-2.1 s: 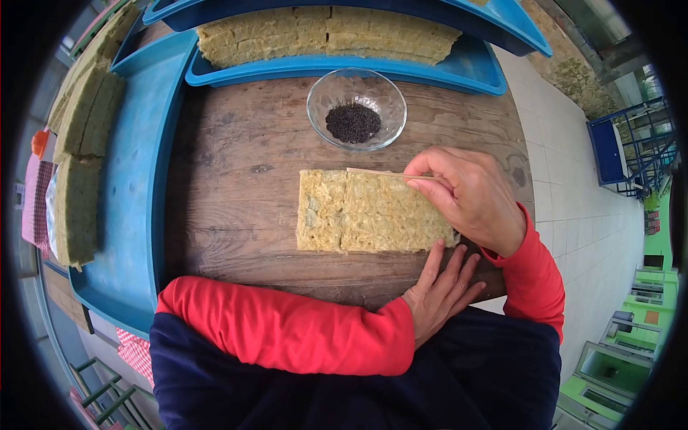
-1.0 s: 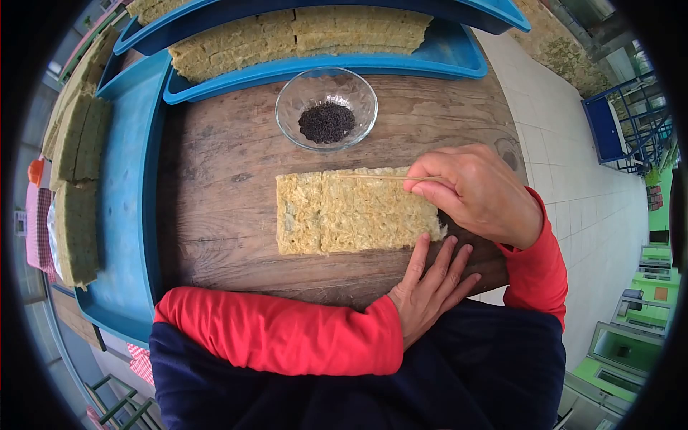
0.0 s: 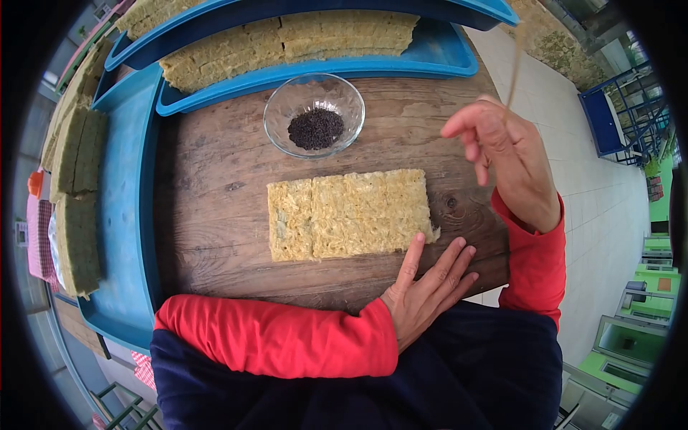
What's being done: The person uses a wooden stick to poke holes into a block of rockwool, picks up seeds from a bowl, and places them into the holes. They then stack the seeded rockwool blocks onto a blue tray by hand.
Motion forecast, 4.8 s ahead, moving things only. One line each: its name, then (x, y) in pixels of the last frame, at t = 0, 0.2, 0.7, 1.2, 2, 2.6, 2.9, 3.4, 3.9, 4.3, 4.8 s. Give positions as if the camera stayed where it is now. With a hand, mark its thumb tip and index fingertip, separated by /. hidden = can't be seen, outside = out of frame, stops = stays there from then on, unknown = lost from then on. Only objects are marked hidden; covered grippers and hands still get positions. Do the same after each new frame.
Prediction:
thin wooden stick: (510, 97) (516, 125) (430, 159) (427, 167) (363, 90) (490, 143) (501, 150) (490, 137) (490, 135) (488, 116) (483, 122)
right hand: (467, 127)/(449, 142) (494, 126)/(459, 160) (432, 170)/(432, 167) (424, 180)/(428, 175) (354, 112)/(361, 108) (485, 132)/(440, 161) (488, 140)/(448, 171) (473, 142)/(480, 91) (490, 114)/(463, 96) (474, 117)/(449, 122) (449, 142)/(439, 137)

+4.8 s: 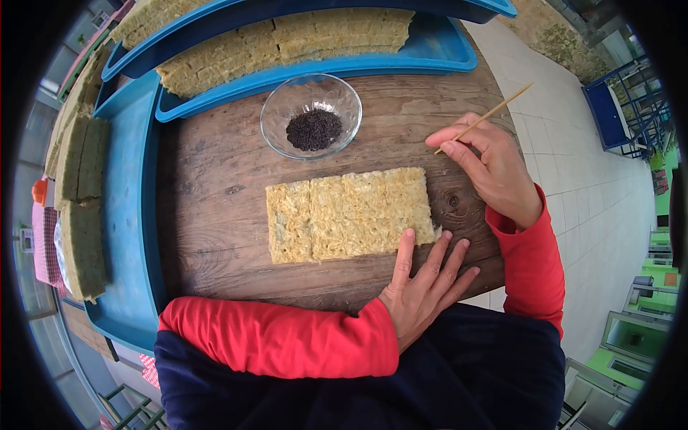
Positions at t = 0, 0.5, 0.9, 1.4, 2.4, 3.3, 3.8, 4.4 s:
thin wooden stick: (484, 118) (470, 137) (469, 138) (468, 142) (474, 122) (469, 126) (471, 116) (485, 115)
right hand: (449, 139)/(439, 134) (416, 186)/(414, 176) (416, 182)/(415, 176) (410, 185)/(410, 179) (426, 163)/(425, 155) (422, 167)/(421, 161) (427, 162)/(425, 155) (432, 157)/(426, 149)

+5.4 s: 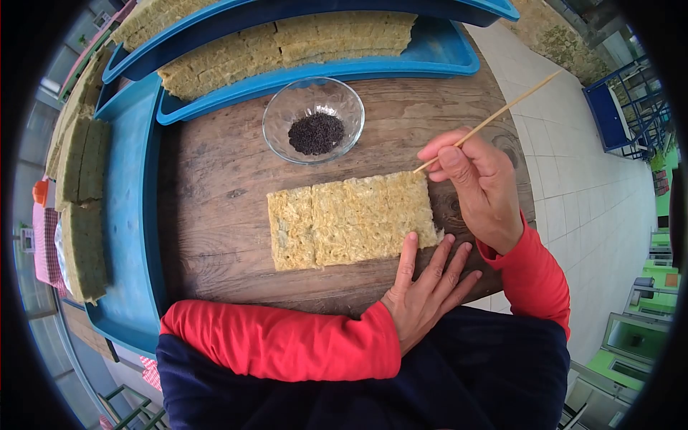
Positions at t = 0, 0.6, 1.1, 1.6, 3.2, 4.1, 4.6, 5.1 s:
thin wooden stick: (488, 120) (493, 168) (461, 193) (458, 191) (454, 198) (464, 191) (457, 193) (487, 170)
right hand: (442, 149)/(429, 153) (446, 146)/(440, 141) (434, 179)/(417, 163) (429, 184)/(415, 169) (433, 189)/(409, 173) (433, 183)/(421, 169) (429, 183)/(415, 169) (438, 163)/(419, 144)

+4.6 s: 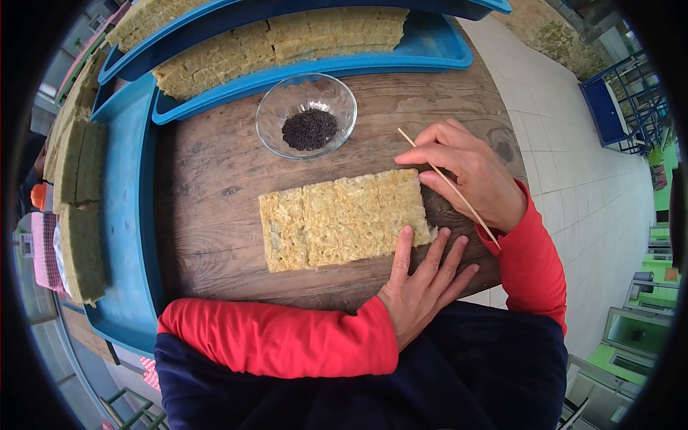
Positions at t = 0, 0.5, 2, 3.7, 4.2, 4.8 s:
thin wooden stick: (451, 186) (481, 161) (423, 133) (428, 134) (430, 135) (428, 129)
right hand: (424, 177)/(409, 163) (431, 156)/(412, 136) (359, 176)/(354, 167) (366, 176)/(359, 169) (366, 177)/(360, 171) (367, 172)/(365, 167)

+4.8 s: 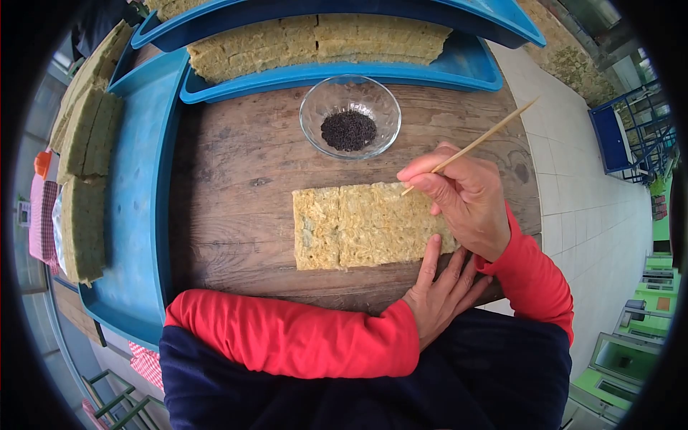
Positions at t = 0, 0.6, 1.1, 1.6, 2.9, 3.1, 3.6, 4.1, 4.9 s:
thin wooden stick: (471, 146) (462, 152) (462, 151) (468, 142) (473, 166) (471, 155) (474, 156) (468, 153) (480, 159)
right hand: (412, 179)/(408, 174) (404, 189)/(402, 179) (406, 187)/(402, 179) (414, 175)/(408, 170) (407, 198)/(402, 186) (409, 193)/(406, 182) stops

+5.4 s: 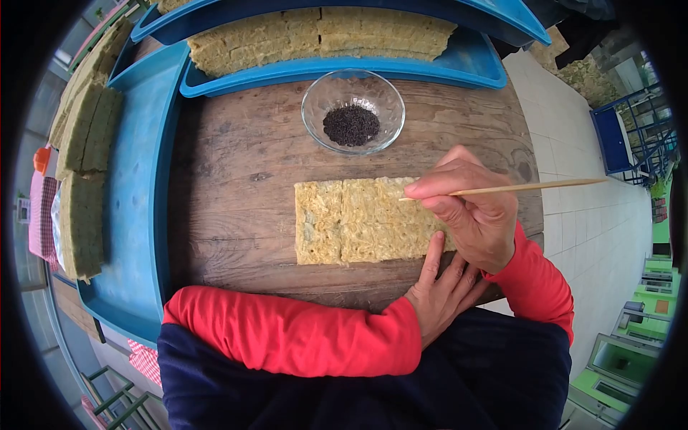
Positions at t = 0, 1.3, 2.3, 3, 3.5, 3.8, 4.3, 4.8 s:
thin wooden stick: (503, 188) (466, 188) (444, 142) (434, 153) (453, 161) (440, 160) (443, 141) (445, 118)
right hand: (418, 206)/(412, 192) (395, 217)/(388, 203) (375, 176)/(365, 167) (365, 190)/(361, 181) (371, 192)/(365, 182) (364, 200)/(360, 191) unknown

